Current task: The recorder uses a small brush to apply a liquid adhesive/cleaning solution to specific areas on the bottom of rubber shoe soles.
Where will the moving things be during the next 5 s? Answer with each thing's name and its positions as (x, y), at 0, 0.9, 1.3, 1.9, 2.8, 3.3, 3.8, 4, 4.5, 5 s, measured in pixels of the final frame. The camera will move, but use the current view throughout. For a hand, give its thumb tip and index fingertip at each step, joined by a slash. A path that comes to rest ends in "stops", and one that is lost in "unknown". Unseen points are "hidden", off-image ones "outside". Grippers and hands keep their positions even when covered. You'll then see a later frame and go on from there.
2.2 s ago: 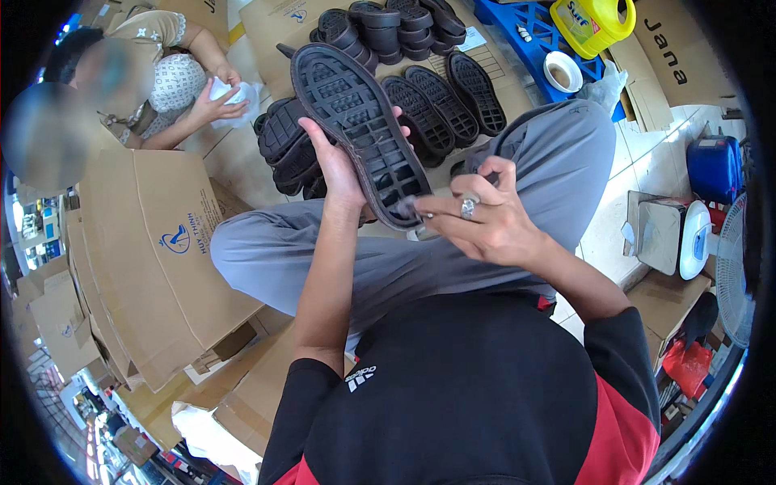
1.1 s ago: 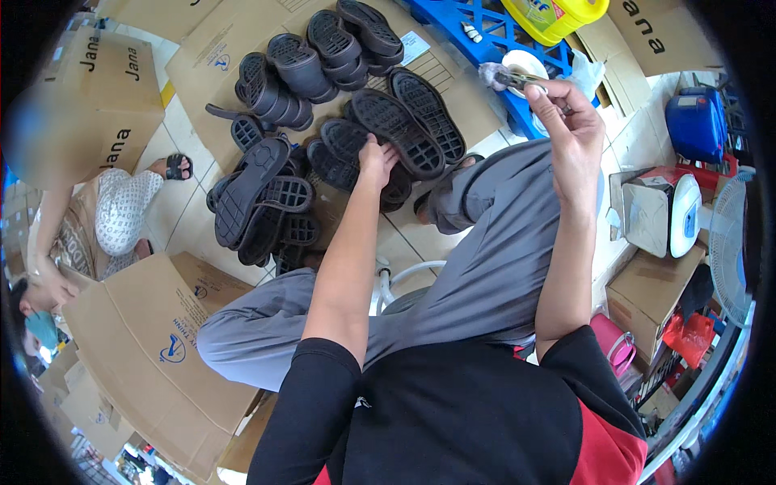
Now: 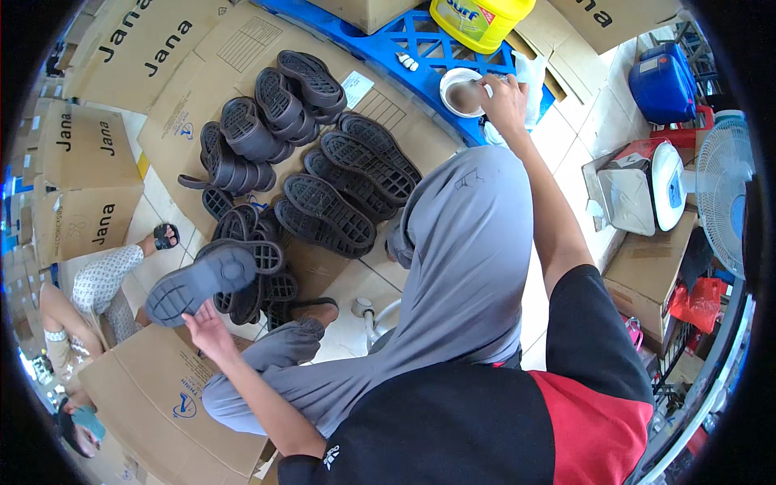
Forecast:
small metal clip brush with swab tip: (475, 87) (305, 259) (257, 298) (363, 407) (326, 374) (322, 399) (352, 402) (342, 375) (350, 366) (294, 331)
black rubber shoe sole: (201, 284) (302, 445) (314, 450) (270, 451) (273, 413) (286, 394) (269, 371) (284, 362) (266, 351) (298, 321)
left hand: (183, 315)/(189, 299) (252, 343)/(323, 300) (262, 357)/(326, 310) (212, 364)/(260, 312) (221, 352)/(272, 308) (226, 342)/(277, 304) (215, 337)/(269, 295) (224, 331)/(281, 291) (213, 335)/(258, 288) (241, 311)/(284, 272)
right hand: (479, 89)/(485, 85) (350, 252)/(338, 248) (278, 300)/(280, 296) (376, 407)/(378, 403) (365, 382)/(357, 381) (336, 392)/(333, 394) (378, 399)/(372, 401) (357, 369)/(354, 369) (378, 373)/(370, 371) (324, 335)/(318, 334)

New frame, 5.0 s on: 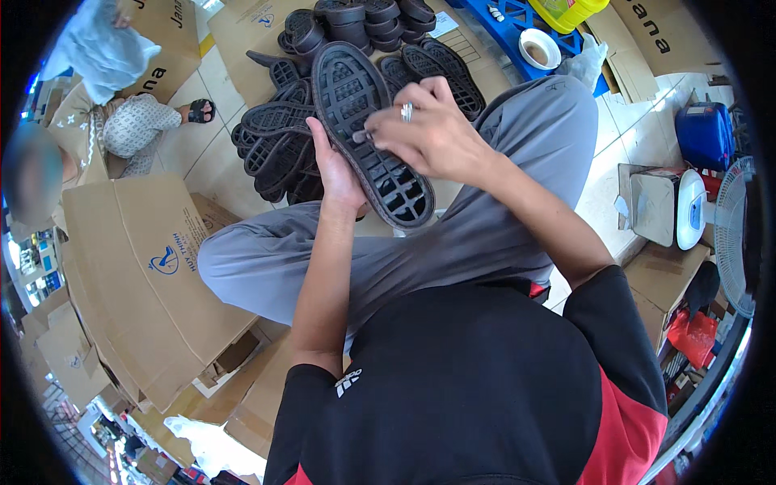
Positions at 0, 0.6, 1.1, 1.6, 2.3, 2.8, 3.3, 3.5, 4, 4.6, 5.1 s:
small metal clip brush with swab tip: (366, 136) (489, 78) (550, 28) (542, 54) (592, 29) (388, 33) (381, 193) (407, 225) (347, 32) (406, 231) (367, 138)
black rubber shoe sole: (370, 135) (401, 98) (416, 87) stops
black rubber shoe sole: (281, 119) (281, 119) (281, 119) (265, 137) (382, 128) (399, 142) (338, 136) (326, 132) (369, 149) (325, 130) (356, 140)
left hand: (303, 122)/(365, 99) (360, 92)/(388, 93) (313, 133)/(326, 146) (251, 163)/(269, 148) (317, 128)/(410, 119) (342, 139)/(425, 124) (270, 140)/(369, 101) (256, 138)/(354, 95) (301, 138)/(405, 125) (258, 135)/(357, 100) (285, 132)/(361, 101)
right hand: (395, 150)/(392, 144) (506, 93)/(512, 87) (562, 41)/(563, 41) (544, 54)/(546, 53) (602, 42)/(590, 35) (415, 32)/(408, 41) (404, 197)/(408, 186) (429, 228)/(434, 222) (385, 59)/(381, 46) (436, 245)/(433, 236) (406, 168)/(403, 158)

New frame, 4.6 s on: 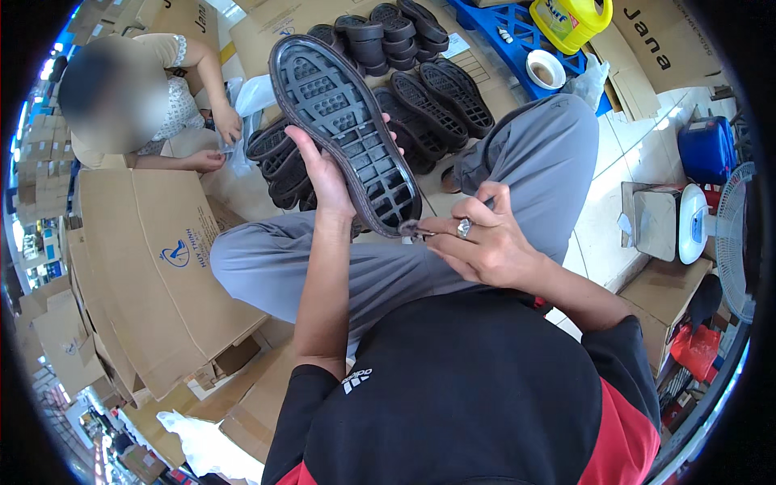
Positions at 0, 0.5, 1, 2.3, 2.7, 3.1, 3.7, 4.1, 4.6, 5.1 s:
small metal clip brush with swab tip: (416, 230) (383, 142) (411, 166) (503, 54) (496, 56) (490, 57) (497, 56) (586, 47) (542, 74) (563, 75)
black rubber shoe sole: (346, 133) (373, 145) (383, 143) (405, 123) (400, 126) (396, 128) (404, 120) stops
black rubber shoe sole: hidden hidden hidden (325, 91) (325, 91) (325, 91) (302, 132) (307, 144) (351, 126) outside
left hand: (282, 135)/(375, 110) (307, 134)/(378, 111) (318, 130)/(393, 114) (374, 122)/(396, 126) (382, 126)/(386, 134) (394, 132)/(393, 139) (328, 163)/(327, 186) (316, 165)/(312, 177) (299, 205)/(313, 197) (359, 164)/(397, 134)
right hand: (443, 244)/(440, 235) (417, 171)/(415, 162) (427, 164)/(427, 157) (524, 62)/(519, 62) (512, 62)/(512, 61) (506, 62)/(506, 64) (513, 60)/(511, 61) (598, 59)/(594, 62) (545, 76)/(547, 74) (566, 77)/(567, 79)

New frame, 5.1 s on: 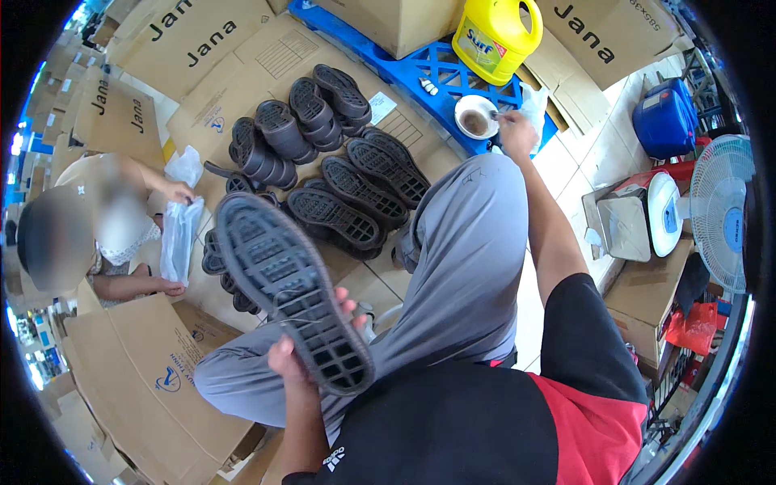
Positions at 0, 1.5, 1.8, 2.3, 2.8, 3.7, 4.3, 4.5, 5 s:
small metal clip brush with swab tip: (497, 118) (360, 372) (284, 260) (332, 316) (331, 380) (332, 308) (488, 108) (494, 110) (481, 111)
black rubber shoe sole: (292, 291) (261, 391) (304, 402) (277, 368) (266, 356) (296, 300) (373, 188) (383, 173) (383, 173)
left hand: (284, 342)/(317, 281) (231, 307)/(300, 267) (264, 312)/(351, 287) (247, 308)/(315, 276) (233, 302)/(303, 268) (255, 278)/(320, 250) (351, 183)/(373, 185) (366, 179)/(373, 178) (266, 238)/(256, 267)
right hand: (501, 120)/(502, 120) (382, 374)/(387, 367) (324, 272)/(322, 268) (370, 339)/(366, 331) (350, 377)/(348, 374) (346, 304)/(346, 295) (517, 116)/(514, 115) (523, 119)/(516, 115) (509, 111)/(500, 109)

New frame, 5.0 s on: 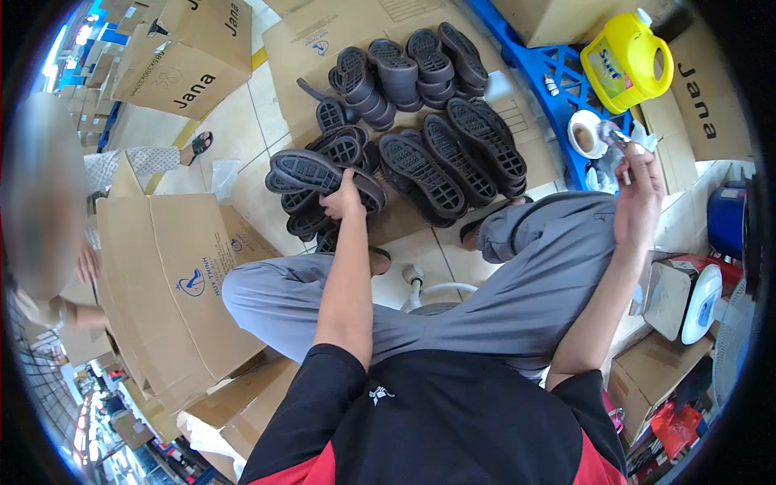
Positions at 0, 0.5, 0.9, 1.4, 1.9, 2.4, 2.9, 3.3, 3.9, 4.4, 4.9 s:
small metal clip brush with swab tip: (615, 138) (535, 158) (339, 215) (331, 248) (382, 356) (339, 210) (396, 319) (359, 312) (394, 319) (390, 319) (452, 208)
black rubber shoe sole: (326, 178) (316, 260) (358, 294) (368, 293) (318, 266) (374, 291) (326, 253) (350, 261) (356, 244) (361, 227) (395, 217)
left hand: (347, 172)/(325, 197) (309, 260)/(336, 227) (341, 293)/(405, 273) (336, 296)/(407, 274) (281, 268)/(358, 241) (331, 287)/(417, 279) (286, 263)/(365, 233) (306, 257)/(370, 232) (315, 238)/(384, 224) (325, 222)/(388, 209) (368, 204)/(421, 208)
right hand: (639, 151)/(632, 145) (564, 168)/(554, 169) (366, 216)/(372, 222) (353, 255)/(363, 253) (397, 358)/(404, 357) (376, 231)/(378, 242) (417, 339)/(416, 341) (381, 315)/(379, 313) (409, 318)/(409, 314) (413, 324)/(412, 323) (473, 217)/(478, 216)

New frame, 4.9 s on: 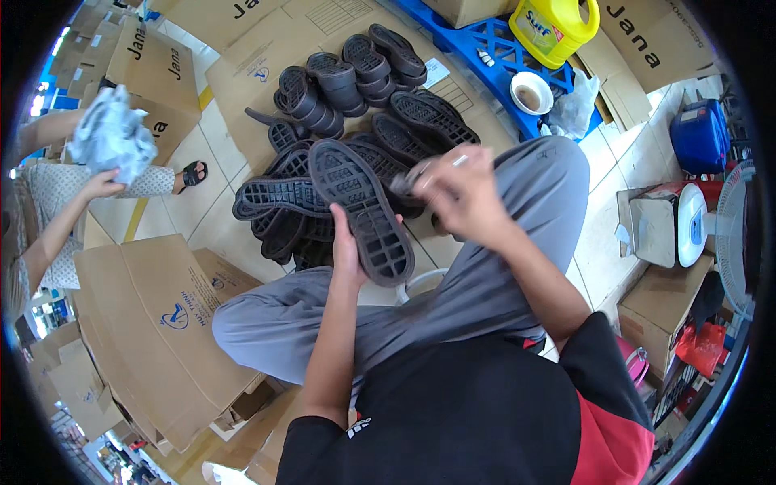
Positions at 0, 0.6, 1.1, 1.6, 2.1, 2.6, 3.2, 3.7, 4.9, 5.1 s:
small metal clip brush with swab tip: (409, 181) (566, 84) (536, 100) (552, 94) (570, 67) (334, 164) (364, 290) (339, 210) (335, 270) (335, 256)
black rubber shoe sole: (360, 211) (386, 171) stops
black rubber shoe sole: (284, 198) (284, 198) (283, 186) (302, 201) (337, 237) (370, 246) (331, 248) (346, 253) (343, 248) (340, 242)
left hand: (331, 204)/(384, 197) (359, 175)/(349, 167) (294, 197)/(293, 182) (280, 217)/(276, 203) (292, 234)/(332, 187) (311, 256)/(376, 210) (267, 252)/(330, 195) (273, 251)/(345, 203) (272, 241)/(331, 198) (271, 232)/(334, 191)
right hand: (431, 184)/(436, 181) (580, 89)/(576, 90) (540, 106)/(538, 98) (556, 90)/(557, 91) (588, 75)/(574, 68) (355, 153)/(354, 160) (380, 292)/(389, 287) (368, 228)/(370, 221) (354, 268)/(351, 264) (374, 272)/(370, 270)

